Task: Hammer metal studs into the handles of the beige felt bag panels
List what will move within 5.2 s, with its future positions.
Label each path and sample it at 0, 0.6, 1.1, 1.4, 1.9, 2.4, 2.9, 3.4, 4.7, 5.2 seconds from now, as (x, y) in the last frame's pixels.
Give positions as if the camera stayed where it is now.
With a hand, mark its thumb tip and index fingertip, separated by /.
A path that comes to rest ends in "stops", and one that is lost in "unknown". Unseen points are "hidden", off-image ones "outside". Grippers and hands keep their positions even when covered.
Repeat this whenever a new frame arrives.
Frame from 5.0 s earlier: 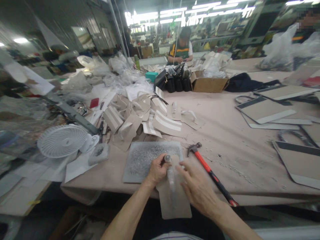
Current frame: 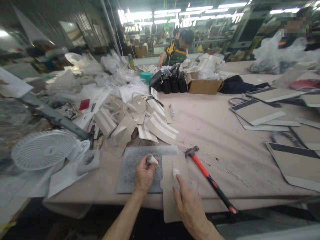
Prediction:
red-handled claw hammer: (207, 175) (207, 174) (207, 180) (217, 159) (205, 164) (258, 147) (212, 171) (213, 176) (213, 176) (210, 174)
cylindrical metal punch: (152, 160) (170, 158) (173, 157) (175, 159) (175, 159) (175, 160) (175, 160) (166, 152) (176, 158) (177, 158)
beige felt bag panel with handle: (176, 187) (178, 189) (178, 189) (178, 189) (178, 189) (178, 189) (178, 189) (174, 193) (179, 191) (181, 191)
left hand: (157, 160)/(153, 156) (175, 159)/(173, 156) (175, 161)/(177, 159) (175, 163)/(179, 160) (175, 163)/(179, 160) (175, 163)/(178, 162) (176, 164)/(178, 162) (172, 153)/(170, 151) (180, 161)/(180, 159) (181, 163)/(181, 160)
right hand: (177, 185)/(176, 174) (203, 177)/(204, 171) (203, 180)/(204, 183) (212, 166)/(216, 181) (206, 175)/(208, 185) (230, 166)/(225, 170) (214, 175)/(216, 178) (179, 186)/(176, 184) (177, 180)/(178, 172) (211, 177)/(212, 178)

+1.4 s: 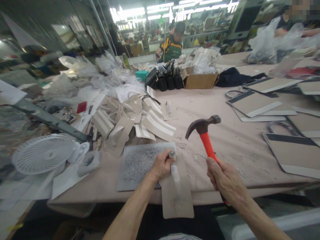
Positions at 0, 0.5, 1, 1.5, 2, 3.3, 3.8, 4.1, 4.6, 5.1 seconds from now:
red-handled claw hammer: (210, 152) (199, 158) (245, 138) (209, 164) (210, 170) (210, 170) (207, 168) (207, 169) (215, 157) (269, 151)
cylindrical metal punch: (172, 155) (172, 156) (173, 156) (172, 157) (163, 149) (173, 154) (174, 154) (174, 155) (177, 159) (177, 159)
left hand: (172, 159)/(176, 156) (172, 159)/(175, 156) (172, 159)/(175, 158) (173, 161)/(175, 158) (168, 150)/(166, 148) (177, 157)/(177, 156) (178, 159)/(178, 156) (177, 160)/(179, 158) (177, 163)/(179, 161) (178, 163)/(180, 162)
right hand: (206, 159)/(210, 174) (200, 169)/(202, 178) (219, 158)/(216, 162) (210, 169)/(212, 172) (176, 181)/(174, 180) (174, 176)/(176, 168) (208, 171)/(209, 171) (207, 171)/(209, 175) (215, 170)/(218, 179) (231, 173)/(226, 177)

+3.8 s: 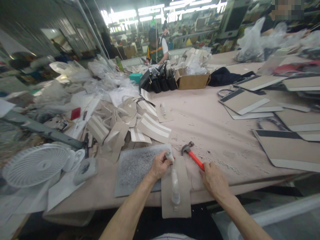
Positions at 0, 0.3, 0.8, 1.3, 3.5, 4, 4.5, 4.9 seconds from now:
red-handled claw hammer: (202, 167) (201, 168) (206, 157) (247, 152) (169, 176) stops
cylindrical metal punch: (169, 156) (169, 157) (172, 160) (173, 161) (150, 161) (147, 161) (144, 162) (150, 158)
beige felt bag panel with handle: (154, 128) (154, 128) (154, 128) (154, 128) (155, 129) (154, 132) (152, 136) (172, 195)
left hand: (173, 160)/(173, 158) (172, 162)/(174, 159) (173, 164)/(175, 162) (173, 164)/(175, 163) (151, 163)/(152, 159) unknown
right hand: (203, 170)/(204, 170) (202, 170)/(204, 174) (206, 170)/(210, 178) (217, 173)/(214, 177) (162, 129)/(162, 124) unknown

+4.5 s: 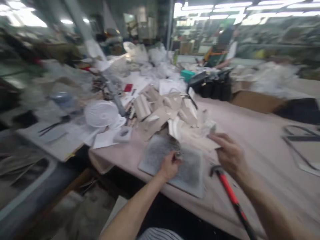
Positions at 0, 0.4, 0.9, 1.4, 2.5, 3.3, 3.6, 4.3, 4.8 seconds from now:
red-handled claw hammer: (231, 196) (231, 196) (231, 196) (255, 208) outside (241, 197) (269, 191) (246, 204) (246, 204)
cylindrical metal punch: (177, 157) (186, 156) (198, 163) (198, 164) (201, 168) (200, 170) (201, 169) (201, 169) (197, 151)
beige felt bag panel with handle: (200, 138) (192, 203) (194, 196) (194, 196) (194, 196) (194, 196) (194, 196) (196, 197) (195, 191)
left hand: (182, 161)/(183, 156) (192, 160)/(189, 157) (202, 168)/(201, 165) (201, 169)/(202, 167) (200, 173)/(204, 172) (201, 174)/(204, 171) (203, 175)/(204, 172) (202, 174)/(206, 170) (204, 157)/(200, 153)
right hand: (217, 154)/(209, 149) (203, 215)/(191, 202) (208, 211)/(194, 195) (239, 208)/(239, 209) outside/(308, 214) (238, 203)/(239, 211) (255, 199)/(254, 208) (221, 205)/(212, 188) (204, 191)/(203, 190)

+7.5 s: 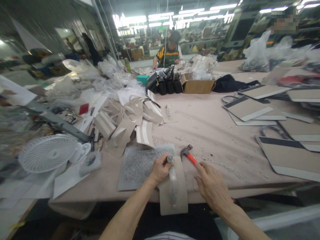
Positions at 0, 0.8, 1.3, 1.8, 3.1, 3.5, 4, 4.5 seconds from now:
cylindrical metal punch: (170, 159) (151, 157) (148, 158) (146, 160) (157, 153) (167, 153) stops
beige felt bag panel with handle: (173, 186) (170, 179) hidden hidden hidden hidden hidden hidden
beige felt bag panel with handle: (145, 134) (145, 134) (145, 134) (145, 134) (180, 182) (178, 187) (173, 186) (173, 186)
left hand: (172, 164)/(173, 160) (153, 160)/(152, 155) unknown
right hand: (197, 176)/(194, 167) (180, 168)/(172, 159) unknown

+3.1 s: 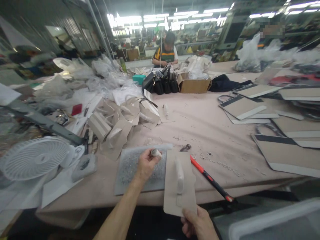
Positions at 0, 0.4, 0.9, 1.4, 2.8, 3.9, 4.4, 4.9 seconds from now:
red-handled claw hammer: (205, 173) (205, 173) (205, 173) (203, 172) (203, 166) (205, 175) (205, 175) (203, 173)
cylindrical metal punch: (156, 153) (166, 153) (168, 155) (167, 155) (171, 158) (155, 151) (166, 155) (168, 158)
beige felt bag panel with handle: (179, 183) (178, 189) (173, 187) (173, 187) (173, 187) (173, 192) (173, 187) (175, 191)
left hand: (161, 157)/(159, 153) (172, 156)/(169, 151) (171, 158)/(170, 154) (170, 158)/(170, 155) (171, 162)/(174, 159) (160, 153)/(156, 149) (171, 158)/(170, 154) (172, 161)/(172, 158)
right hand: (181, 206)/(182, 213) (183, 213)/(182, 222) (181, 212)/(180, 216) (206, 176)/(207, 176) (206, 174)/(209, 179) (180, 181)/(179, 176) (168, 182)/(172, 169) (203, 175)/(205, 171)

